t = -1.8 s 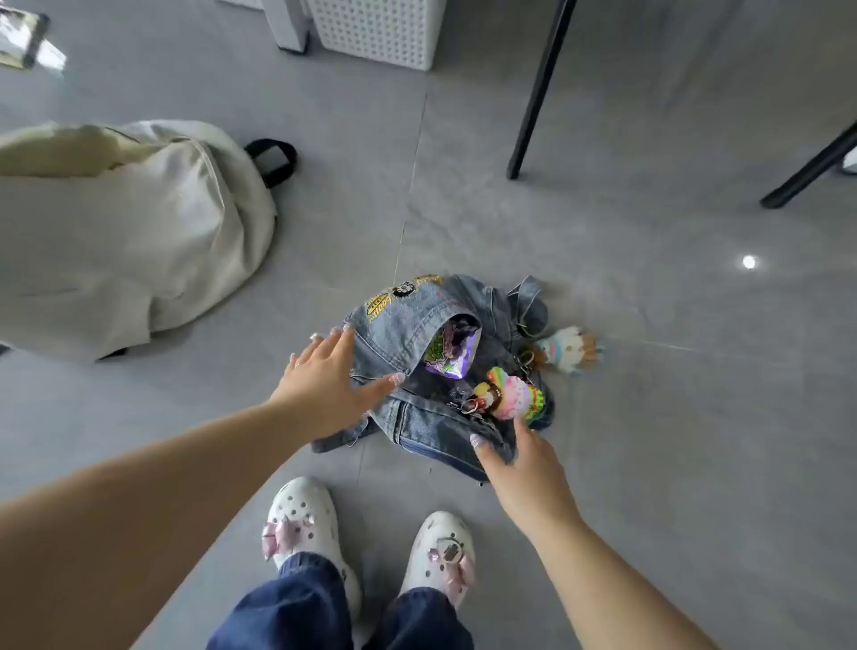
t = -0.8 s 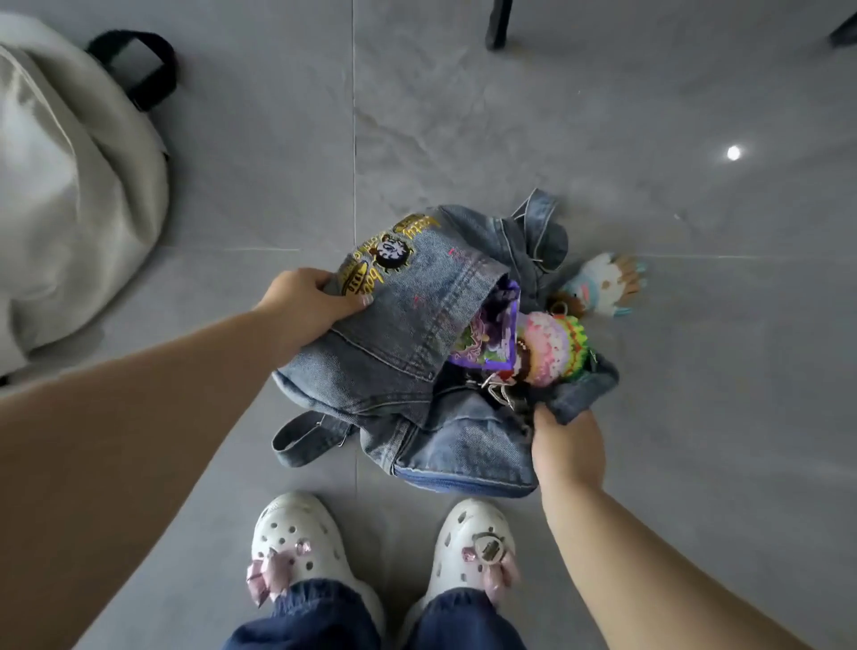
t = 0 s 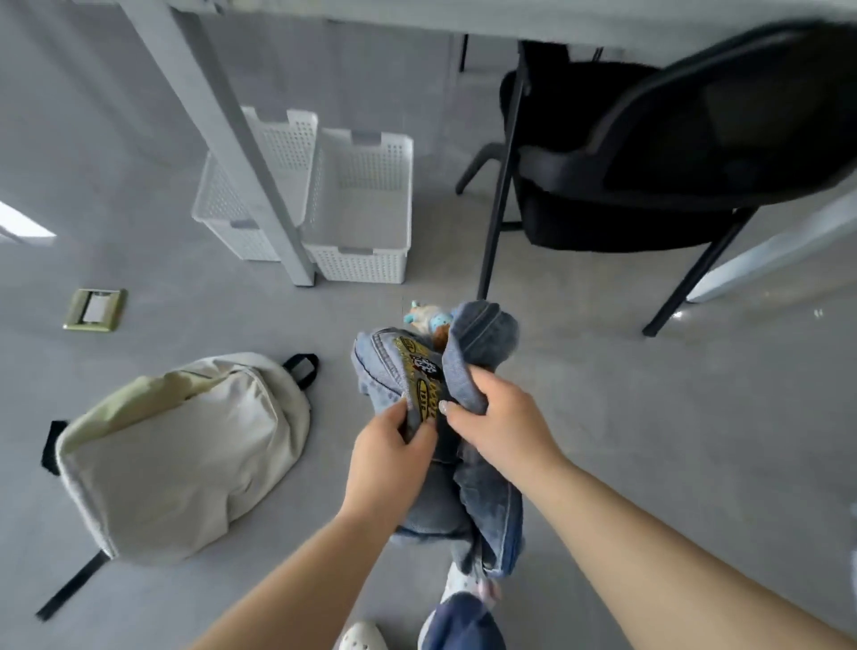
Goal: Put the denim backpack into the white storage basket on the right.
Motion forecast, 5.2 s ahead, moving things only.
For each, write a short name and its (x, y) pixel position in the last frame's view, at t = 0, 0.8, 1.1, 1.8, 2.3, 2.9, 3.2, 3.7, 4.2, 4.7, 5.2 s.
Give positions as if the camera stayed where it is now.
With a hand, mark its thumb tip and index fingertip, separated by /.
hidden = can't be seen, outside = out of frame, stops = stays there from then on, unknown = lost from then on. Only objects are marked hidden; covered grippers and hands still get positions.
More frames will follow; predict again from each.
denim backpack with charms: (449, 436) (373, 216) (365, 203) (358, 146) (353, 139) (374, 209) (374, 209) (378, 208) (378, 148) (382, 186) (363, 173)
left hand: (433, 418)/(429, 438) (368, 196)/(374, 199) (352, 167)/(352, 182) (339, 102)/(350, 94) (326, 100)/(331, 94) (353, 231)/(333, 244) (361, 217)/(361, 222) (360, 222)/(351, 228) (365, 211)/(336, 197) (370, 246)/(371, 231) (390, 186)/(359, 185)
right hand: (442, 403)/(443, 376) (361, 176)/(349, 162) (355, 154)/(349, 158) (353, 82)/(337, 56) (363, 70)/(358, 43) (385, 162)/(379, 151) (386, 164)/(385, 157) (394, 156)/(390, 166) (405, 77)/(395, 84) (385, 119)/(385, 130) (347, 132)/(343, 142)

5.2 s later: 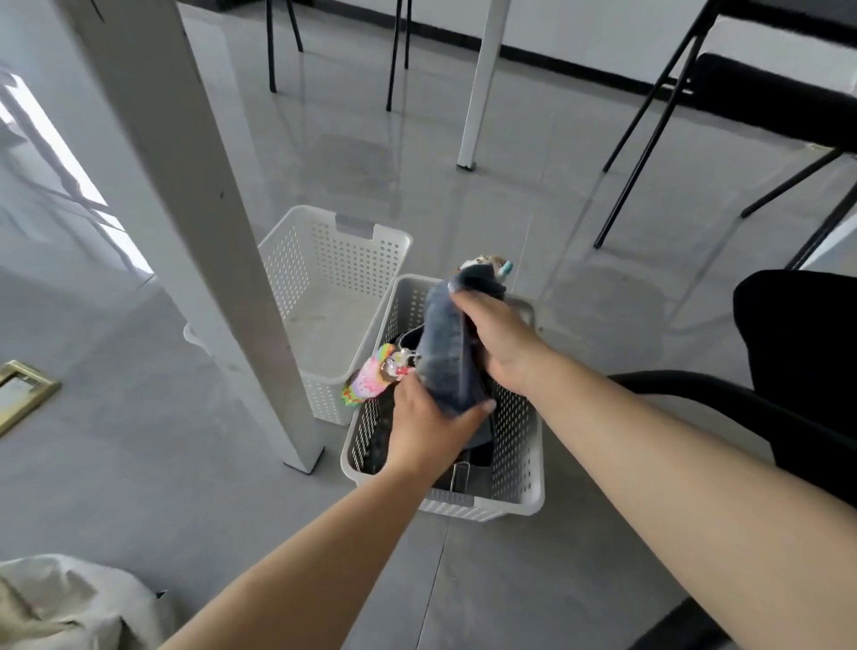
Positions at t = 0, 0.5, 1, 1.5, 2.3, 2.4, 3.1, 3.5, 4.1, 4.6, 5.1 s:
denim backpack with charms: (449, 362) (423, 363) (425, 366) (432, 369) (487, 351) (497, 372) (508, 408) (521, 409) (507, 436) (494, 424) (499, 425)
white perforated storage basket: (445, 409) (445, 409) (445, 409) (445, 409) (445, 409) (445, 409) (450, 406) (447, 393) (442, 375) stops
left hand: (490, 400)/(435, 372) (377, 358)/(387, 381) (389, 366)/(384, 405) (409, 382)/(408, 408) (474, 424)/(448, 428) (483, 435)/(467, 430) (467, 521)/(479, 482) (443, 469)/(465, 458) (486, 476)/(478, 451) stops
right hand: (447, 290)/(433, 304) (435, 404)/(436, 378) (447, 360)/(450, 372) (424, 325)/(426, 352) (560, 293)/(530, 300) (583, 315)/(544, 326) (577, 397)/(582, 387) (599, 424)/(609, 407) (465, 368)/(455, 383) (464, 353)/(499, 338) (487, 356)/(472, 323)

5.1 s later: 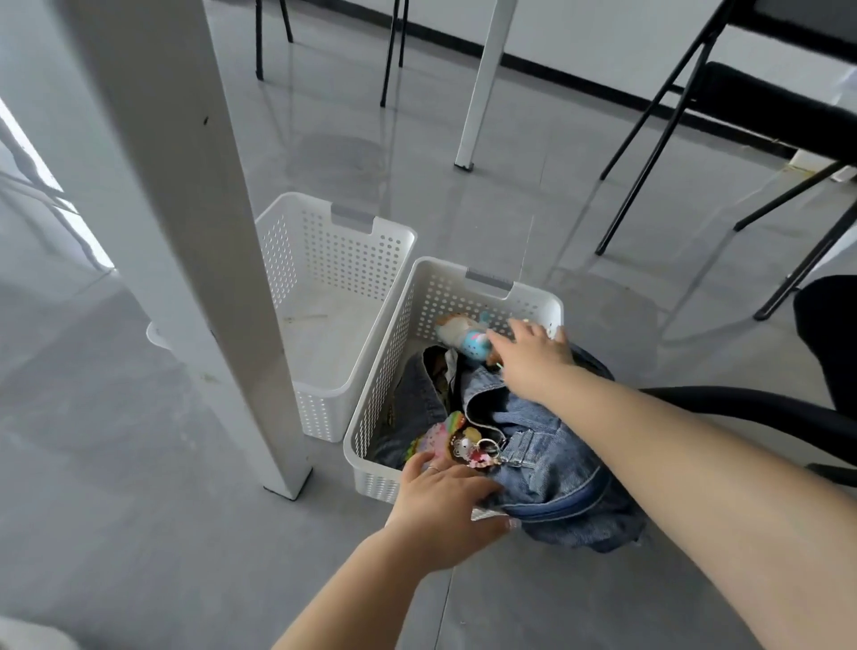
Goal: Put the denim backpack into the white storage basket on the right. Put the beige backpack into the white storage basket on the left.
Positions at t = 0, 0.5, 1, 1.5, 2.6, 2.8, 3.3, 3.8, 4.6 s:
denim backpack with charms: (509, 442) (510, 421) (529, 390) (503, 420) stops
beige and yellow backpack: (29, 635) (29, 635) (29, 635) (29, 635) (29, 635) (29, 635) (29, 635) (29, 635) outside
white perforated storage basket: (453, 386) (457, 387) (470, 392) stops
left hand: (519, 518)/(499, 482) (520, 502)/(510, 471) (480, 420)/(479, 404) unknown
right hand: (505, 366)/(487, 329) (516, 450)/(494, 410) (494, 444)/(476, 395) outside/(339, 465) unknown

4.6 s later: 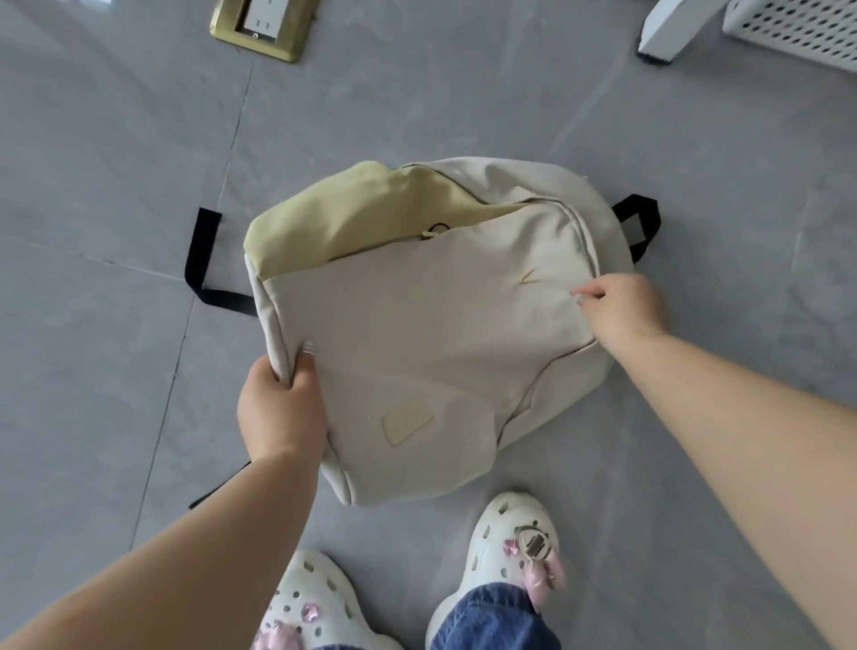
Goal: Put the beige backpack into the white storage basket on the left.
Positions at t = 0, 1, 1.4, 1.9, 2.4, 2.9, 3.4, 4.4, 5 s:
beige and yellow backpack: (428, 322) (694, 86) outside outside outside outside outside outside outside

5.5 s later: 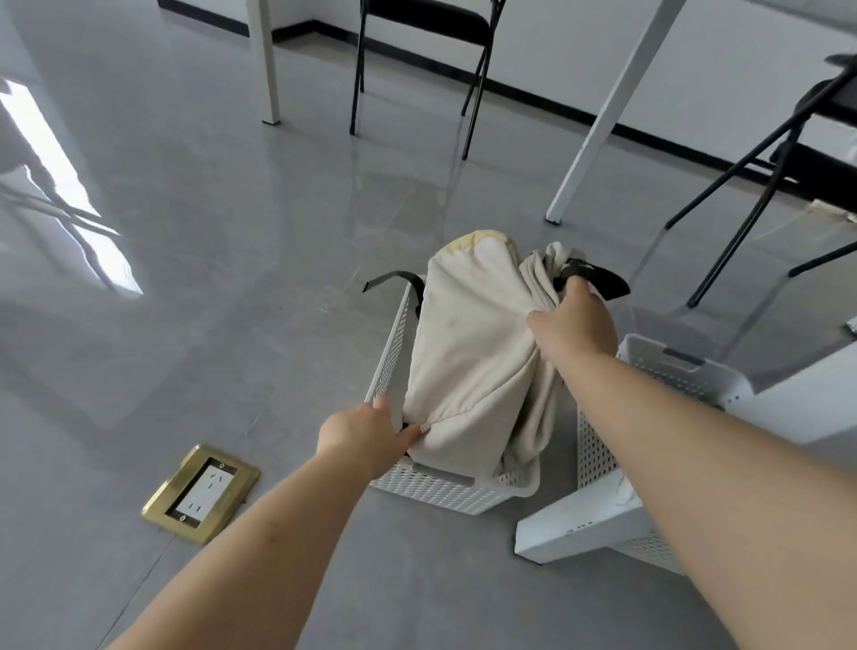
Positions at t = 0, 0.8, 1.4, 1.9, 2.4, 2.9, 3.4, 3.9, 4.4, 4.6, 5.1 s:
beige and yellow backpack: (485, 355) (489, 360) (495, 390) (486, 406) (490, 371) (492, 371) (489, 377) (495, 385) (525, 366) (525, 366) (575, 348)
white perforated storage basket: (455, 422) (443, 424) (443, 424) (443, 424) (437, 418) (448, 401) (448, 401) (424, 403) (444, 397) (446, 387) (526, 378)
left hand: (422, 421)/(385, 407) (469, 407)/(453, 380) (411, 412)/(408, 406) (389, 450)/(396, 420) (433, 521)/(454, 421) (511, 429)/(516, 383) (482, 441)/(489, 422) (475, 521)/(498, 463) (419, 501)/(434, 465) (379, 458)/(378, 443) (456, 441)/(463, 430)
right hand: (543, 310)/(561, 288) (542, 290)/(558, 285) (562, 312)/(568, 302) (543, 337)/(554, 336) (568, 307)/(556, 312) (505, 410)/(504, 389) (484, 443)/(473, 448) (576, 359)/(583, 334) (585, 348)/(616, 299) (425, 458)/(408, 416) (511, 458)/(495, 450)

